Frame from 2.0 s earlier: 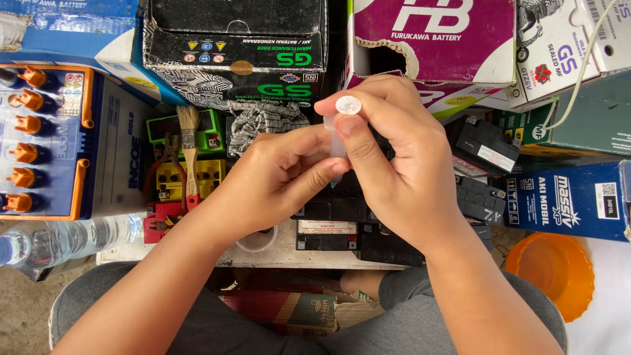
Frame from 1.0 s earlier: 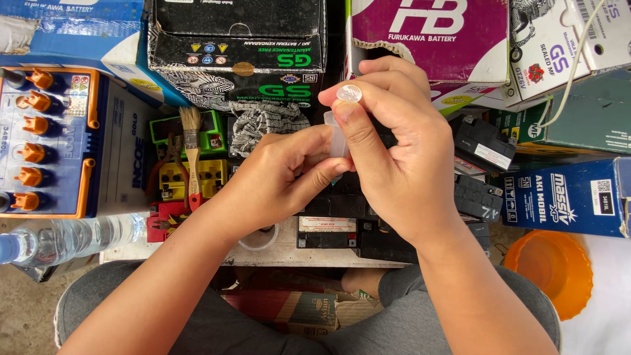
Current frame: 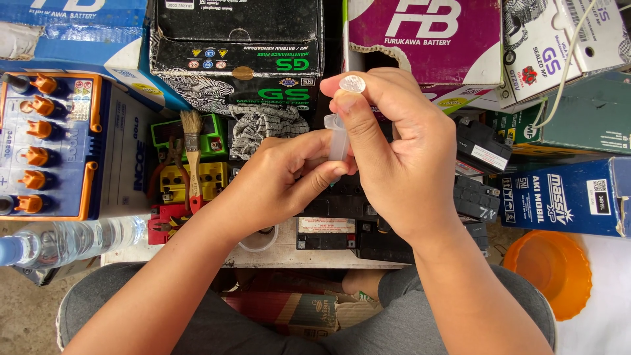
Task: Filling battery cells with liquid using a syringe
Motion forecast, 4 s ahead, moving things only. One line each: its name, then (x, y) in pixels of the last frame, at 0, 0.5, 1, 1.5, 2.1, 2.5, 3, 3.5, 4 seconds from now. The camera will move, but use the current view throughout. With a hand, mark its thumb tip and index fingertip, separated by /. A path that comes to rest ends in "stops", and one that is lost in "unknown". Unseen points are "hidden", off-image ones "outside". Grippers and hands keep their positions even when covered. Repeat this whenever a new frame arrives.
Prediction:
clear plastic syringe: (339, 130) (341, 128) (341, 127) (344, 126) (332, 145) (332, 144) (341, 132) (342, 125) (346, 119)
left hand: (344, 169)/(348, 166) (344, 169)/(353, 163) (344, 171)/(356, 159) (344, 167)/(363, 156) (321, 132)/(340, 150) (323, 130)/(350, 149) (328, 132)/(364, 116) (330, 130)/(367, 138) (331, 132)/(370, 131)
right hand: (348, 93)/(326, 91) (350, 87)/(331, 78) (352, 83)/(332, 74) (352, 83)/(333, 79) (335, 100)/(312, 109) (335, 103)/(311, 101) (350, 81)/(323, 84) (351, 63)/(326, 57) (366, 42)/(333, 23)

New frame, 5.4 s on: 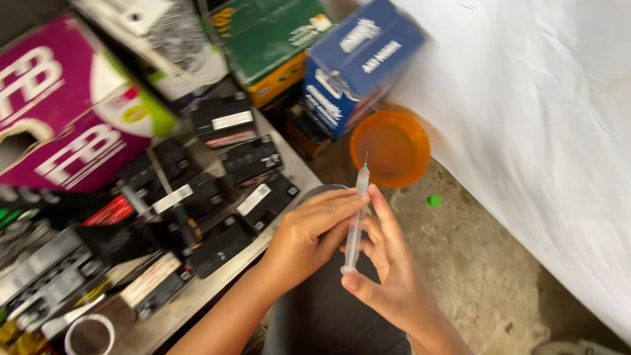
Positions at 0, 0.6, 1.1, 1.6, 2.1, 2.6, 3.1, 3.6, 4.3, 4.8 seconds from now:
clear plastic syringe: (356, 219) (391, 187) (390, 182) (381, 174) (381, 172) (380, 172) (380, 169) (381, 170) (317, 189) outside
left hand: (352, 219)/(365, 201) (386, 183)/(397, 174) (382, 180)/(396, 172) (359, 176)/(374, 158) (370, 177)/(372, 164) (369, 177)/(371, 166) (371, 176)/(371, 166) (371, 175)/(371, 164) (307, 209)/(311, 170) outside
right hand: (347, 274)/(372, 186) (374, 219)/(395, 167) (377, 210)/(390, 170) (365, 189)/(378, 165) (363, 184)/(373, 165) (364, 183)/(371, 166) (362, 185)/(367, 168) (367, 180)/(368, 171) (322, 188)/(312, 169) outside

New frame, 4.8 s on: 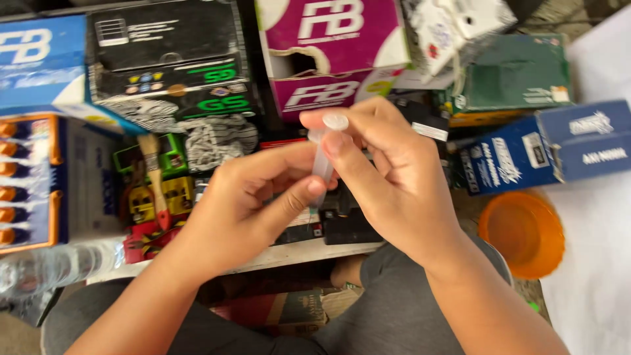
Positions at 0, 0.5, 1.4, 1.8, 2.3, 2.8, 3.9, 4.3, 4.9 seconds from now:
clear plastic syringe: (323, 160) (244, 108) (243, 132) (247, 137) (245, 141) (247, 134) stops
left hand: (320, 187)/(338, 168) (248, 132)/(259, 96) (251, 161)/(256, 134) (254, 169)/(257, 128) (254, 170)/(261, 140) (259, 162)/(265, 144) (265, 162)/(264, 152) (266, 162)/(263, 160) (261, 162)/(271, 150)
right hand: (330, 136)/(302, 132) (235, 78)/(224, 67) (234, 127)/(221, 113) (238, 135)/(223, 123) (236, 140)/(223, 130) (237, 123)/(229, 114) (234, 108)/(230, 106) (233, 102)/(229, 101) (231, 100)/(230, 108)

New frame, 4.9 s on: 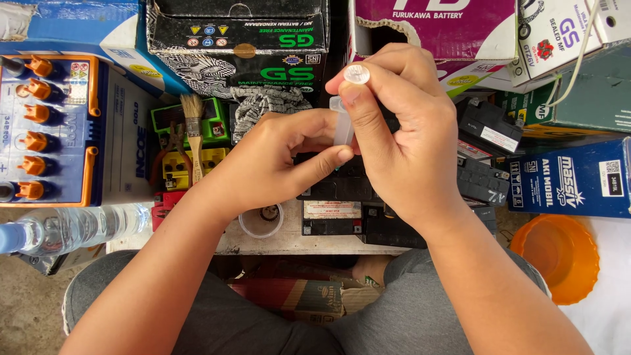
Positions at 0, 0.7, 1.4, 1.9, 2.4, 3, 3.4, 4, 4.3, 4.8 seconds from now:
left hand: (347, 156)/(358, 144) (339, 100)/(371, 90) (341, 99)/(364, 101) (345, 101)/(367, 95) (342, 101)/(368, 96) (338, 101)/(370, 92) (340, 99)/(374, 94) (340, 94)/(375, 82) (340, 94)/(375, 83) (340, 98)/(372, 88)
right hand: (352, 80)/(333, 87) (355, 81)/(332, 50) (361, 73)/(338, 57) (365, 61)/(342, 47) (366, 58)/(342, 46) (363, 58)/(336, 51) (363, 59)/(337, 52) (364, 48)/(336, 43) (361, 49)/(338, 48) (357, 59)/(335, 48)

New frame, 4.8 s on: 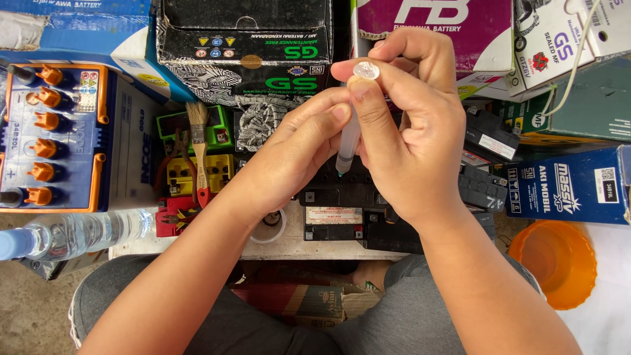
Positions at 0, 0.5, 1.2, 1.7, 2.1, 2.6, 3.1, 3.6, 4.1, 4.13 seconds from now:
clear plastic syringe: (351, 125) (351, 126) (340, 116) (404, 176) outside outside (621, 314) (556, 287) (575, 293) (574, 293)
left hand: (344, 110)/(374, 101) (344, 109)/(372, 100) (325, 103)/(364, 87) (381, 188)/(413, 163) outside outside (616, 327)/outside (611, 325)/(594, 291) (613, 324)/(586, 293) (612, 324)/(586, 293)
right hand: (362, 77)/(340, 65) (361, 77)/(340, 65) (400, 103)/(390, 38) (524, 251)/(577, 147) outside outside (584, 314)/(600, 299) (543, 284)/(549, 276) (529, 279)/(533, 270) (530, 279)/(534, 270)

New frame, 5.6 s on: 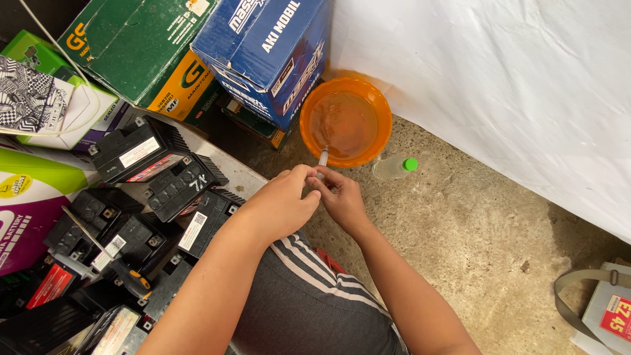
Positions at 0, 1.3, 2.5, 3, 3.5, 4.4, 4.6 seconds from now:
clear plastic syringe: (321, 167) (83, 249) outside outside outside outside outside
left hand: (314, 195)/(308, 176) (97, 273)/(102, 240) outside outside outside outside outside
right hand: (308, 179)/(309, 169) (55, 255)/(61, 228) outside outside outside outside outside

